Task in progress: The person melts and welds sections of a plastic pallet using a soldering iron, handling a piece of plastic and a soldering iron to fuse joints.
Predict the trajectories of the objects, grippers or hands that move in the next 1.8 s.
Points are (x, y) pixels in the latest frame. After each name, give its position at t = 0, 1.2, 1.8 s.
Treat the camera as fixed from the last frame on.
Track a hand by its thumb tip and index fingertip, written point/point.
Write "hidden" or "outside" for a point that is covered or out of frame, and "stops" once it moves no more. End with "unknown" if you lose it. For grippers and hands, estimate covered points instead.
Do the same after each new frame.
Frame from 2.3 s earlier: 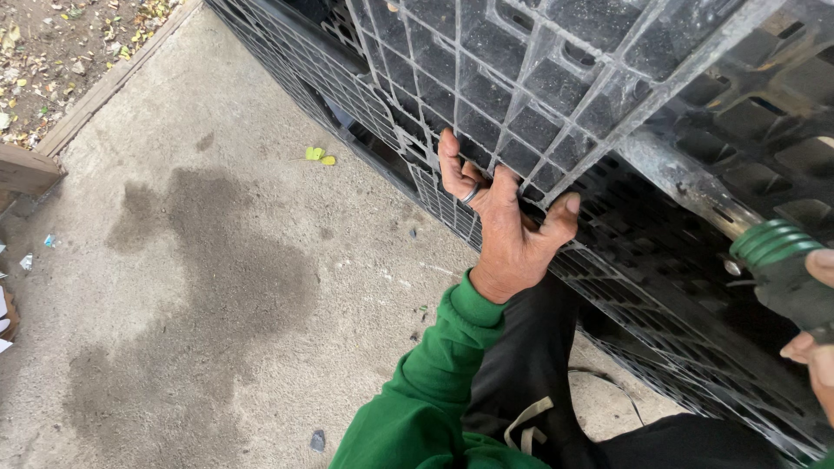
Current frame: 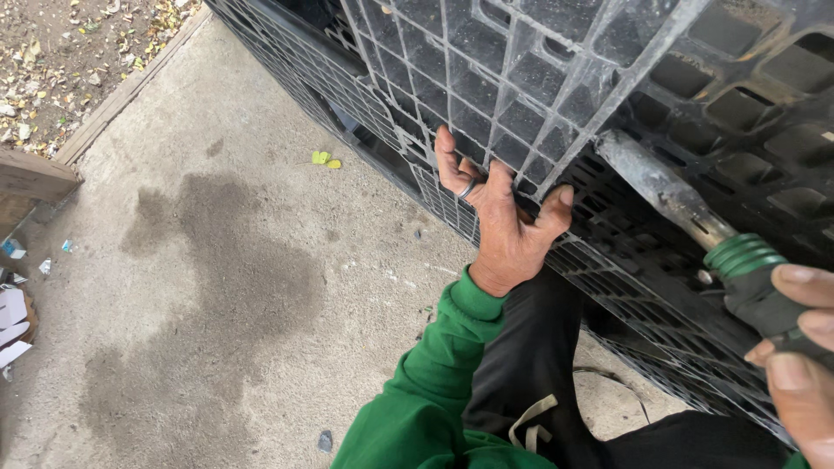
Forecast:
soldering iron with green and black handle: (732, 253) (711, 278) (724, 289)
left hand: (568, 193)/(528, 141) (705, 320)/(737, 346) (723, 337)/(754, 365)
right hand: (769, 349)/(805, 313) (691, 368)/(762, 340) (704, 384)/(759, 341)

